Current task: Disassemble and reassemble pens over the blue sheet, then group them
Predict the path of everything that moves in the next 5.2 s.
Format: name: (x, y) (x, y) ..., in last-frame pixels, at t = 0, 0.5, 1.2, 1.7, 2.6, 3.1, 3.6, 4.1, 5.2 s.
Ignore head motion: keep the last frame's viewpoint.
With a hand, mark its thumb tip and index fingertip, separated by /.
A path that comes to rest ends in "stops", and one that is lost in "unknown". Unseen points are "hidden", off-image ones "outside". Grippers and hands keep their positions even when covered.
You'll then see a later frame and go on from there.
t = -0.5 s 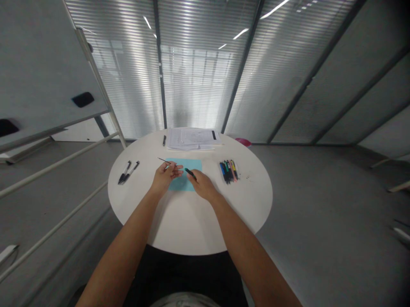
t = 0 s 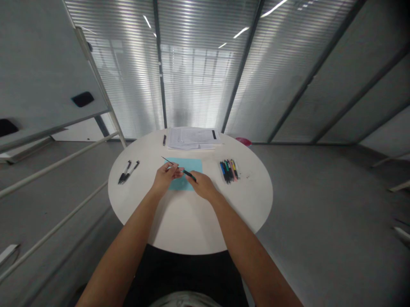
green and black pen: (192, 177) (191, 177) (198, 171) (197, 172) (194, 173) (192, 175) stops
left hand: (178, 165)/(177, 168) (183, 170)/(184, 169) (167, 173)/(168, 169) (171, 176)/(173, 171) (175, 167)/(177, 166) (179, 167)/(177, 168) (181, 168)/(178, 169) (181, 168)/(178, 169) (183, 170)/(181, 171)
right hand: (187, 177)/(188, 180) (188, 177)/(187, 179) (194, 170)/(194, 172) (193, 171)/(193, 173) (190, 174)/(191, 177) (189, 176)/(190, 179) stops

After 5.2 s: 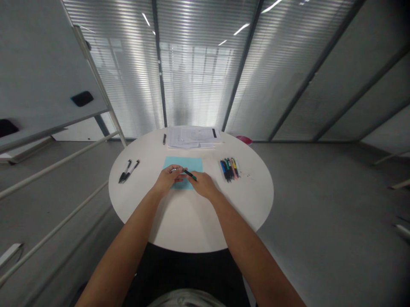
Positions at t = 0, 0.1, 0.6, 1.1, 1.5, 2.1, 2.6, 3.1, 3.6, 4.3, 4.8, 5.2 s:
left hand: (183, 169)/(181, 169) (183, 169)/(181, 170) (184, 170)/(184, 168) (182, 170)/(183, 168) (177, 168)/(178, 165) (173, 174)/(176, 167) (174, 174)/(174, 172) (173, 173)/(173, 174) (175, 167)/(176, 169) (179, 166)/(178, 167) stops

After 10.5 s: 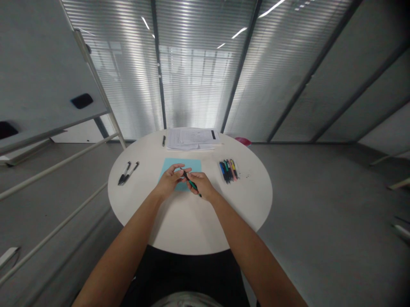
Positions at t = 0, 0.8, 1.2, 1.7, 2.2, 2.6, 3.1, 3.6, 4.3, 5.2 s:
green and black pen: (192, 183) (193, 185) (189, 181) (188, 176) (188, 176) (187, 176) (191, 166) (202, 171) (211, 171) (204, 172)
left hand: (183, 171)/(185, 167) (183, 172)/(184, 170) (180, 170)/(183, 169) (179, 168)/(181, 167) (179, 168)/(182, 167) (179, 169)/(182, 168) (176, 166)/(176, 166) (186, 179)/(186, 176) (176, 180)/(178, 178) (178, 180)/(180, 178)
right hand: (188, 173)/(185, 181) (187, 176)/(184, 183) (185, 174)/(183, 179) (184, 177)/(189, 176) (185, 177)/(187, 176) (187, 174)/(186, 181) (206, 165)/(201, 161) (217, 159)/(210, 168) (214, 162)/(214, 163) (196, 175)/(194, 179)

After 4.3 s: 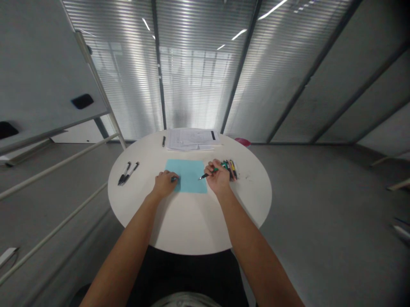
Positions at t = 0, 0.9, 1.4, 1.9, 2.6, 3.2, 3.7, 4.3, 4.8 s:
green and black pen: (212, 171) (205, 172) (202, 172) (207, 171) (213, 171) (214, 174) (202, 178) (214, 165) (219, 167)
right hand: (214, 162)/(215, 163) (197, 175)/(195, 179) (194, 176)/(194, 181) (207, 165)/(201, 163) (218, 162)/(214, 163) (226, 160)/(222, 172) (201, 170)/(197, 165) (213, 175)/(207, 166) (211, 175)/(209, 173)

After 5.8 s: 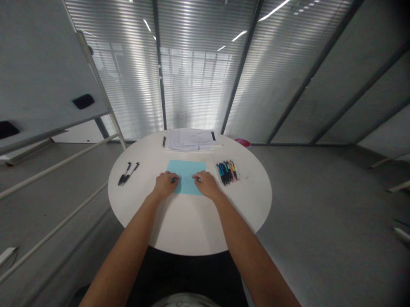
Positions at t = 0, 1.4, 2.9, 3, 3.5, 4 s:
black and white pen: (131, 173) (130, 171) (189, 167) stops
left hand: (177, 181)/(179, 179) (145, 170)/(139, 168) (175, 166)/(176, 162) (171, 166)/(172, 164) (173, 168)/(173, 167) (173, 168)/(174, 168)
right hand: (197, 179)/(193, 178) (198, 179)/(193, 178) (203, 165)/(200, 167) stops

